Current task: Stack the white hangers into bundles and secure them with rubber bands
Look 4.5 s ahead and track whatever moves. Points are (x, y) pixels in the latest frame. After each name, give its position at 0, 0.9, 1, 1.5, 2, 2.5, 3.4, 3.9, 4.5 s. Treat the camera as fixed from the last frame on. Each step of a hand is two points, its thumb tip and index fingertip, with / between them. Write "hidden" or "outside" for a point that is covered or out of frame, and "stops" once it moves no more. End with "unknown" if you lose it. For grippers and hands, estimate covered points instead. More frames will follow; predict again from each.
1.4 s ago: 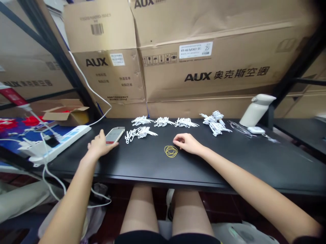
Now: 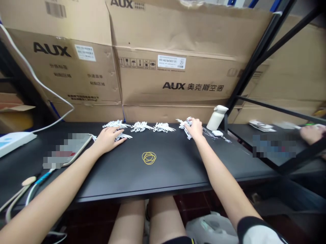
bundle of small white hangers: (188, 127) (166, 131) (159, 133) (144, 134) (140, 135) (141, 136) (140, 135) (144, 139) (148, 142)
left hand: (125, 138)/(124, 131) (152, 144)/(153, 131) (158, 146)/(158, 132) (150, 137)/(148, 137) (149, 138)/(149, 134) (150, 147)/(151, 134) (148, 142)/(149, 130) (145, 144)/(149, 129) (145, 147)/(154, 132)
right hand: (185, 125)/(187, 122) (164, 131)/(166, 126) (160, 135)/(162, 130) (146, 136)/(149, 134) (148, 139)/(146, 135) (149, 140)/(146, 138) (146, 142)/(147, 143) (146, 142)/(150, 146) (156, 129)/(160, 135)

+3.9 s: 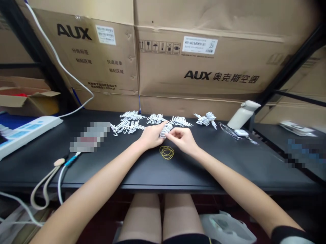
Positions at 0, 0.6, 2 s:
bundle of small white hangers: (166, 131) (170, 135) (159, 129)
left hand: (163, 136)/(168, 121) (163, 139)/(173, 125) (164, 130)/(166, 129)
right hand: (167, 134)/(171, 139) (176, 122)/(180, 128) (169, 131)/(167, 130)

